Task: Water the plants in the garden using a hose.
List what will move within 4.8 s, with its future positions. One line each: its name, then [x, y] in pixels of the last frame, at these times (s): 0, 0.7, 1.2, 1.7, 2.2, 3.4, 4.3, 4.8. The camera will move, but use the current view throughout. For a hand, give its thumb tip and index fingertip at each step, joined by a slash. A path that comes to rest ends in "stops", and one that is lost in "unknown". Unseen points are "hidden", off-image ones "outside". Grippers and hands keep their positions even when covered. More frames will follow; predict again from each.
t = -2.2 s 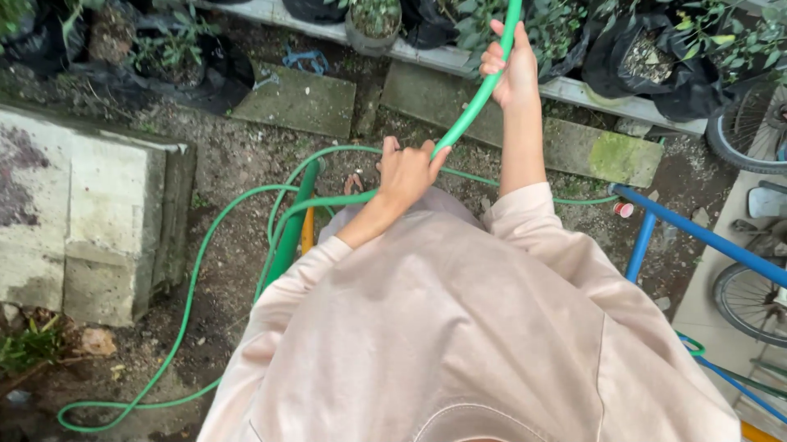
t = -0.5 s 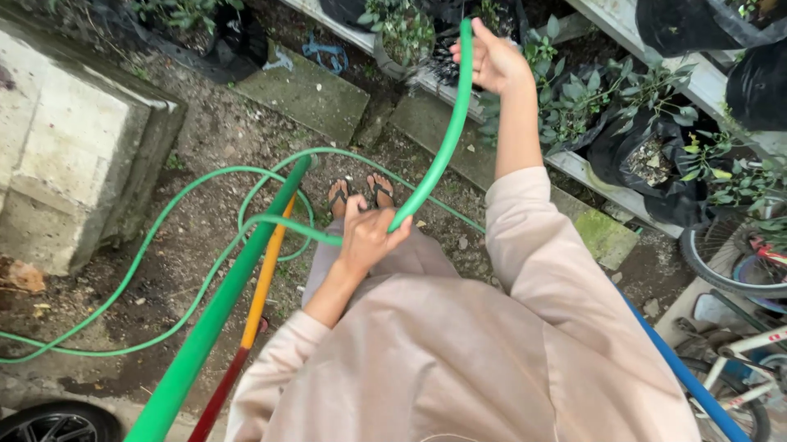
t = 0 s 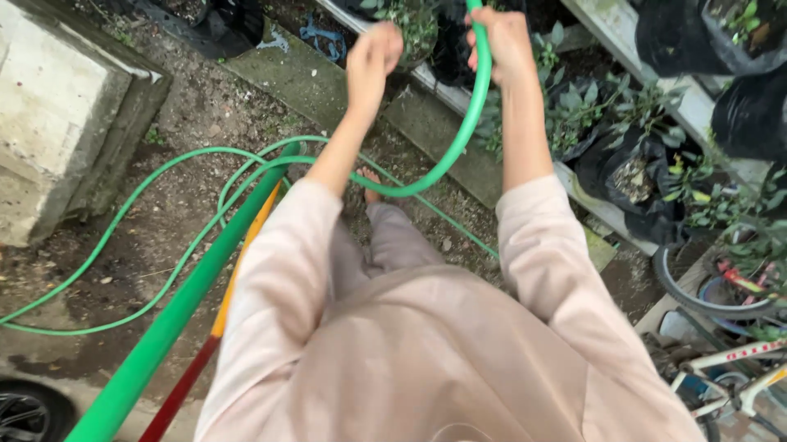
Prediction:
green garden hose: [445, 163] [475, 168] [474, 166] [450, 127] [378, 127] [381, 192] [389, 160] [383, 150]
left hand: [381, 34]/[394, 27] outside/[467, 12] [474, 16]/[476, 1] [428, 99]/[428, 125] [378, 145]/[370, 153] [373, 215]/[360, 217] [382, 172]/[367, 179] [375, 158]/[360, 167]
right hand: [478, 9]/[467, 22] [480, 43]/[468, 51] [477, 43]/[466, 52] [477, 24]/[471, 30] [363, 3]/outside [438, 89]/[421, 119] [453, 106]/[447, 115] [443, 108]/[438, 111]

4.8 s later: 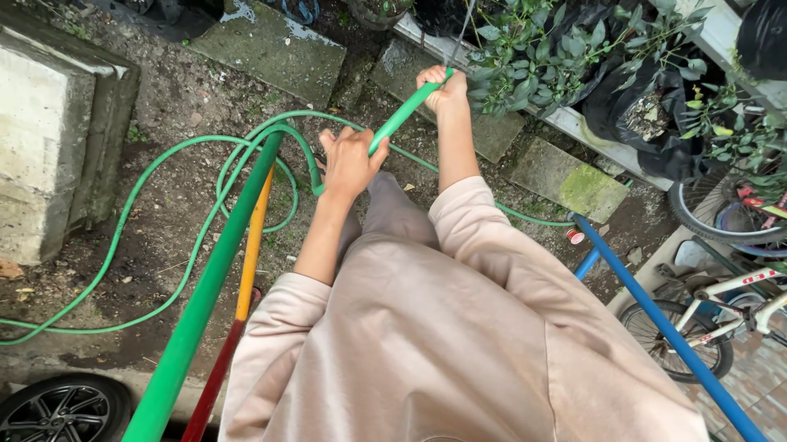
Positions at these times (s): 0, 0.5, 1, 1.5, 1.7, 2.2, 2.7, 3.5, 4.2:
green garden hose: [391, 125] [385, 111] [378, 94] [384, 81] [384, 90] [380, 97] [396, 100] [374, 105] [343, 119]
left hand: [387, 139]/[371, 151] [380, 125]/[364, 137] [377, 108]/[362, 122] [381, 95]/[366, 113] [382, 108]/[369, 119] [380, 117]/[364, 125] [395, 115]/[382, 99] [359, 130]/[354, 130] [327, 155]/[323, 163]
right hand: [449, 66]/[445, 72] [440, 57]/[439, 61] [440, 39]/[431, 39] [445, 33]/[436, 33] [431, 33]/[432, 40] [438, 29]/[438, 39] [450, 44]/[444, 51] [434, 51]/[438, 60] [384, 58]/[380, 64]

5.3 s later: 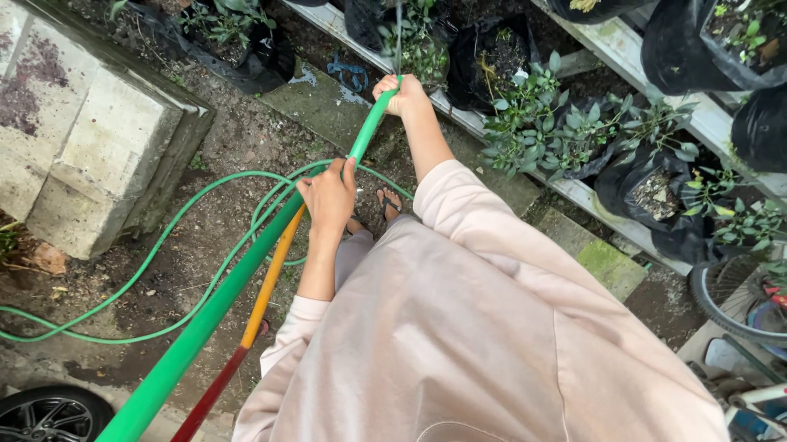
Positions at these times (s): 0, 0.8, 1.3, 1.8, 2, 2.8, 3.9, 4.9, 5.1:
green garden hose: [364, 135] [369, 135] [368, 131] [392, 153] [397, 161] [417, 189] [436, 236] [508, 250] [497, 241]
left hand: [350, 161]/[347, 172] [354, 158]/[351, 169] [354, 158]/[353, 165] [373, 174]/[368, 181] [377, 183]/[372, 189] [394, 204]/[385, 204] [420, 257]/[410, 257] [502, 274]/[487, 270] [492, 261]/[475, 259]
right hand: [395, 75]/[396, 80] [406, 68]/[402, 74] [409, 68]/[434, 55] [424, 95]/[438, 80] [430, 103]/[439, 92] [488, 146]/[479, 156] [487, 198]/[486, 204] [548, 219]/[552, 228] [537, 217]/[540, 224]

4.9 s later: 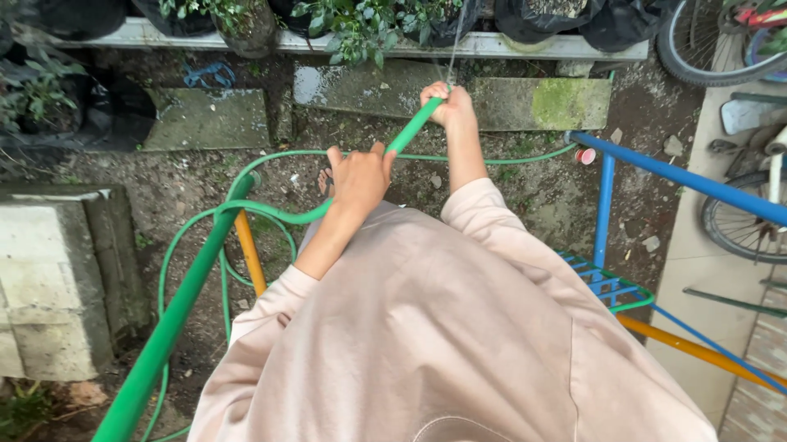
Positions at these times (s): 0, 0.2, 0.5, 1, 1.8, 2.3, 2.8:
green garden hose: [408, 131] [394, 130] [386, 130] [378, 130] [372, 124] [382, 116] [387, 108]
left hand: [391, 152]/[381, 159] [375, 147]/[364, 156] [365, 146]/[356, 155] [356, 145]/[346, 153] [347, 141]/[338, 149] [366, 129]/[355, 137] [376, 124]/[360, 137]
right hand: [444, 81]/[448, 85] [435, 86]/[436, 90] [440, 88]/[431, 90] [433, 82]/[428, 84] [415, 79]/[414, 83] [421, 64]/[425, 72] [415, 64]/[421, 72]

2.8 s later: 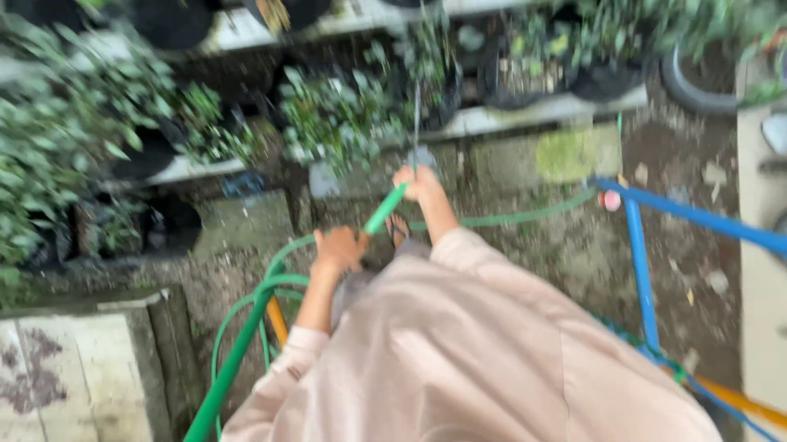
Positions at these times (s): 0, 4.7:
left hand: [367, 236]/[357, 247] outside/[769, 236]
right hand: [408, 162]/[413, 170] [433, 150]/[429, 155]

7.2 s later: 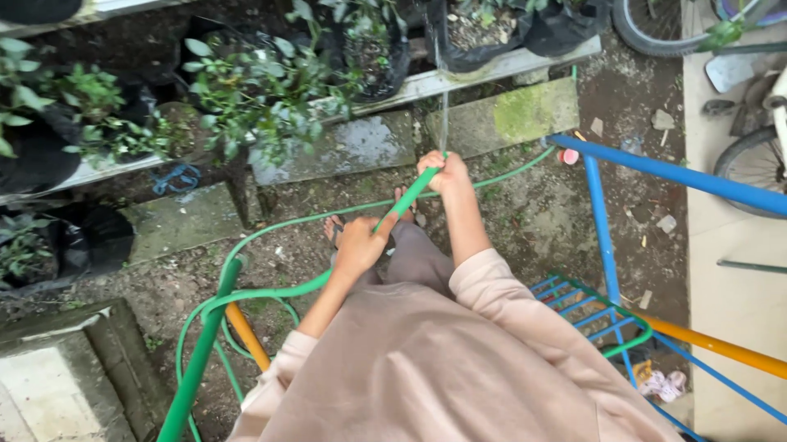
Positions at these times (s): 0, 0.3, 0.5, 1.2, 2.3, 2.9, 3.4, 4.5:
green garden hose: [408, 198] [447, 184] [455, 174] [467, 168] [450, 159] [447, 160] [490, 155] [479, 139]
left hand: [394, 217]/[382, 238] [439, 194]/[427, 214] [451, 185]/[438, 206] [467, 176]/[454, 207] [443, 171]/[432, 205] [449, 167]/[439, 204] [500, 162]/[489, 200] [492, 141]/[483, 177]
right hand: [438, 150]/[443, 156] [478, 141]/[483, 146] [479, 131]/[486, 135] [482, 128]/[490, 130] [478, 119]/[477, 120] [462, 120]/[466, 121] [490, 116]/[499, 116] [481, 100]/[491, 101]

